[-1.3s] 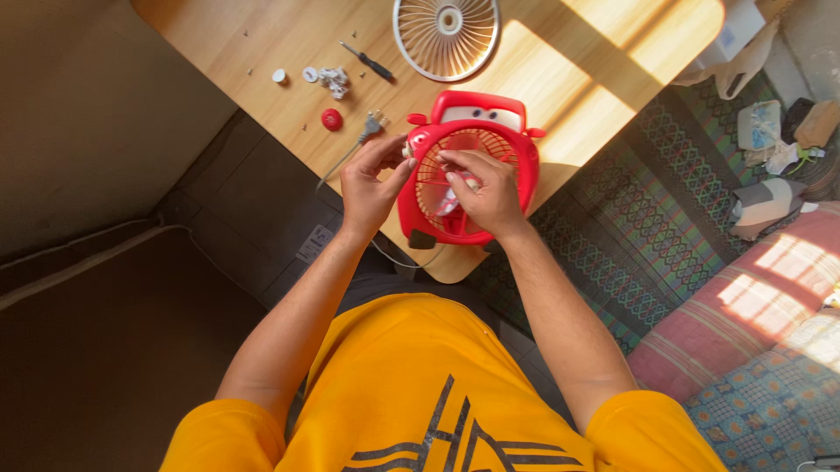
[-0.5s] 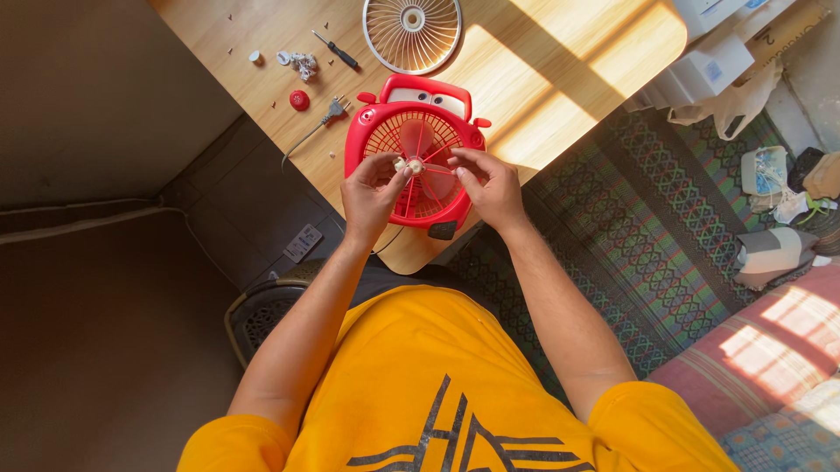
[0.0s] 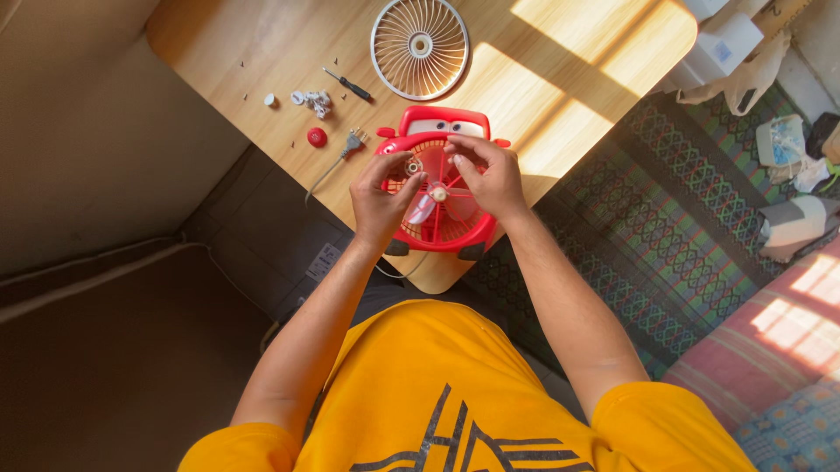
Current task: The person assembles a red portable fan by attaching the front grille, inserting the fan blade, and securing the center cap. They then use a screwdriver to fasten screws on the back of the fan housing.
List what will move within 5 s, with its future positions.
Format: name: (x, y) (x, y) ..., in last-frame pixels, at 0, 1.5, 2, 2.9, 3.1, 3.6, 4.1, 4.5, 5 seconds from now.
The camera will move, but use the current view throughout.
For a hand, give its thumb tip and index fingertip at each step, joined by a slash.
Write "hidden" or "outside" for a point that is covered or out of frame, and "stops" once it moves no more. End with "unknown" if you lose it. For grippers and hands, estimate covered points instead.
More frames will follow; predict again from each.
white round fan grille: (420, 47) (426, 31) (435, 41) outside (432, 55) (436, 197) (429, 227) (433, 232) (424, 223)
small cream plastic hub fastener: (412, 167) (362, 87) (391, 48) (383, 40) (394, 101) (423, 214) (426, 230) (432, 232) (426, 222)
left hand: (424, 174)/(410, 154) (369, 87)/(360, 81) (402, 43)/(388, 54) (391, 38)/(376, 35) (409, 106)/(385, 98) (438, 222)/(416, 206) (446, 235)/(422, 223) (452, 248)/(422, 225) (373, 229)/(380, 213)
right hand: (458, 158)/(451, 136) (430, 39)/(433, 33) (473, 44)/(481, 18) (496, 15)/outside (504, 77)/(521, 43) (501, 203)/(512, 182) (495, 231)/(503, 209) (497, 228)/(505, 207) (483, 219)/(489, 194)

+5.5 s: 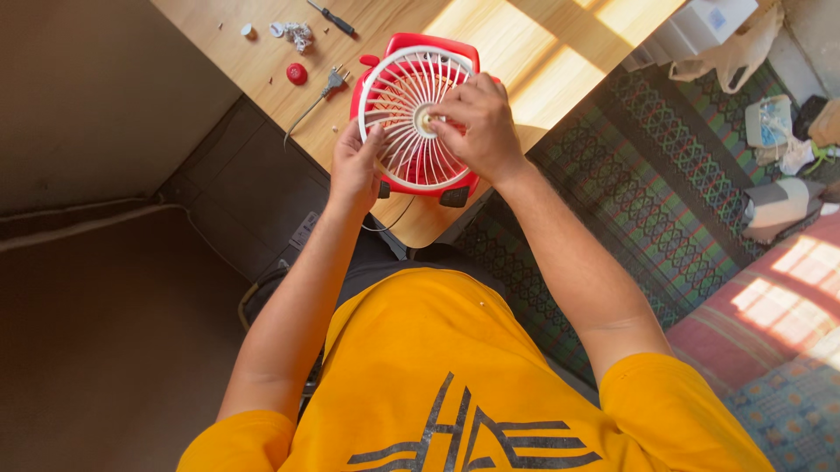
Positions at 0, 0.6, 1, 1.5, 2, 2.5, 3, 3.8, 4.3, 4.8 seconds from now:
white round fan grille: (425, 119) (419, 108) (416, 105) (423, 102) (413, 102) stops
small cream plastic hub fastener: (428, 121) (432, 121) (447, 108) (440, 121) (436, 112) stops
left hand: (377, 126)/(385, 114) (393, 134)/(373, 101) (388, 135)/(369, 89) (431, 163)/(418, 94) (426, 161)/(414, 92) (423, 166)/(411, 94) (423, 165)/(411, 94) (423, 164)/(411, 92) (424, 165)/(412, 94) (431, 136)/(427, 104)
right hand: (425, 123)/(430, 112) (442, 127)/(442, 118) (456, 114)/(458, 106) (446, 128)/(448, 119) (445, 118)/(444, 108) (446, 115)/(448, 107) (445, 115)/(444, 106) stops

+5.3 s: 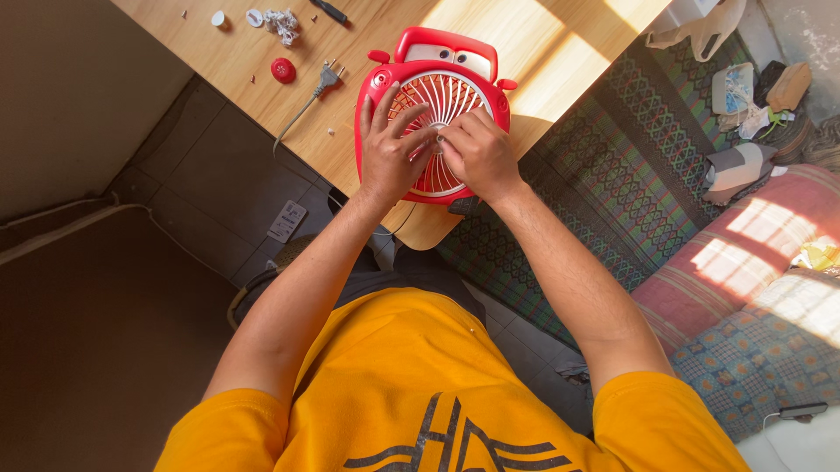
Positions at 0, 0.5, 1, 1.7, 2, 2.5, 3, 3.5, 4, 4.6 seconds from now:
small cream plastic hub fastener: (438, 135) (436, 137) (421, 151) (421, 151) (421, 151) (421, 151) (421, 151) hidden hidden hidden
black-handled screwdriver: (327, 8) (327, 8) (327, 8) outside (436, 73) (454, 164) (453, 165) (434, 158) stops
left hand: (436, 143)/(432, 135) (432, 142)/(430, 130) (344, 146)/(331, 121) (291, 107)/(284, 82) (351, 116)/(353, 92) (420, 165)/(419, 148) (425, 160)/(419, 152) (421, 160)/(417, 150) (419, 159)/(415, 148) (415, 164)/(417, 148)
right hand: (444, 142)/(443, 133) (441, 142)/(439, 128) (351, 42)/(343, 28) (353, 7)/outside (462, 88)/(468, 74) (455, 169)/(461, 156) (449, 168)/(452, 156) (434, 162)/(430, 137) (425, 156)/(432, 144) (415, 159)/(440, 164)

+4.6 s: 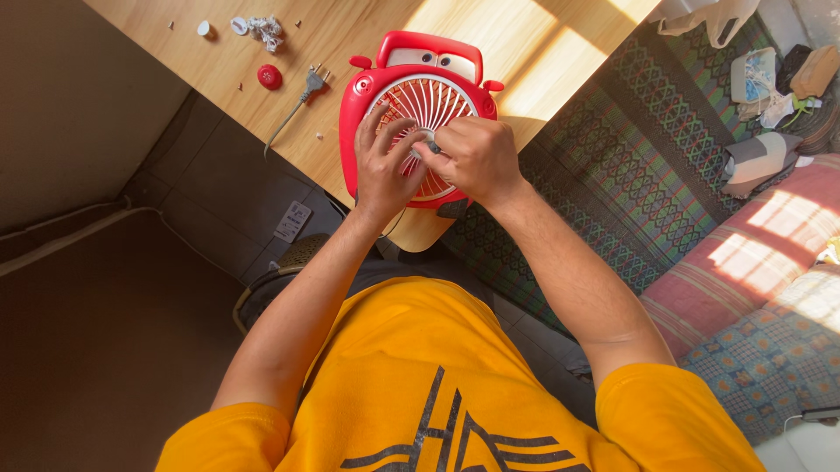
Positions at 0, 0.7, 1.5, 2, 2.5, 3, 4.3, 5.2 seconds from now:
black-handled screwdriver: (433, 146) (422, 151) hidden hidden (406, 151) (422, 142) (434, 138) (435, 139)
left hand: (421, 155)/(422, 138) (423, 156)/(422, 132) (415, 164)/(429, 150) (373, 117)/(336, 63) (372, 122)/(360, 100) (371, 115)/(359, 95) (386, 121)/(365, 91) (392, 123)/(362, 83)
right hand: (419, 149)/(445, 152) (421, 157)/(430, 148) (416, 168)/(428, 160) (409, 151)/(423, 157) (419, 155)/(424, 159) (422, 148)/(432, 144) (447, 157)/(449, 152) (448, 156)/(451, 157)

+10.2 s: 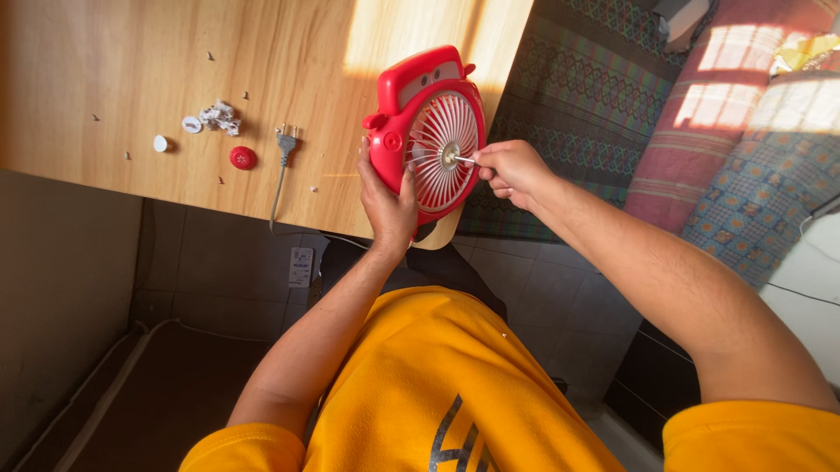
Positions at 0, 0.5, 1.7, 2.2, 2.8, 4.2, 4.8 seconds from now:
small cream plastic hub fastener: (450, 156) (449, 154) (449, 153) (453, 153) (453, 155) (453, 154) (433, 152)
black-handled screwdriver: (474, 161) (464, 157) (477, 156) (480, 156) (474, 158) (476, 154) (503, 146)
left hand: (410, 165)/(366, 139) (408, 165)/(365, 142) (405, 163)/(366, 144) (411, 165)/(370, 141) (411, 165)/(367, 142) (412, 164)/(366, 142) (376, 158)/(341, 136)
right hand: (471, 162)/(472, 161) (476, 164)/(474, 159) (480, 160)/(483, 147) (479, 154)/(483, 158) (480, 166)/(491, 165) (474, 154)/(478, 154) (490, 150)/(494, 134)

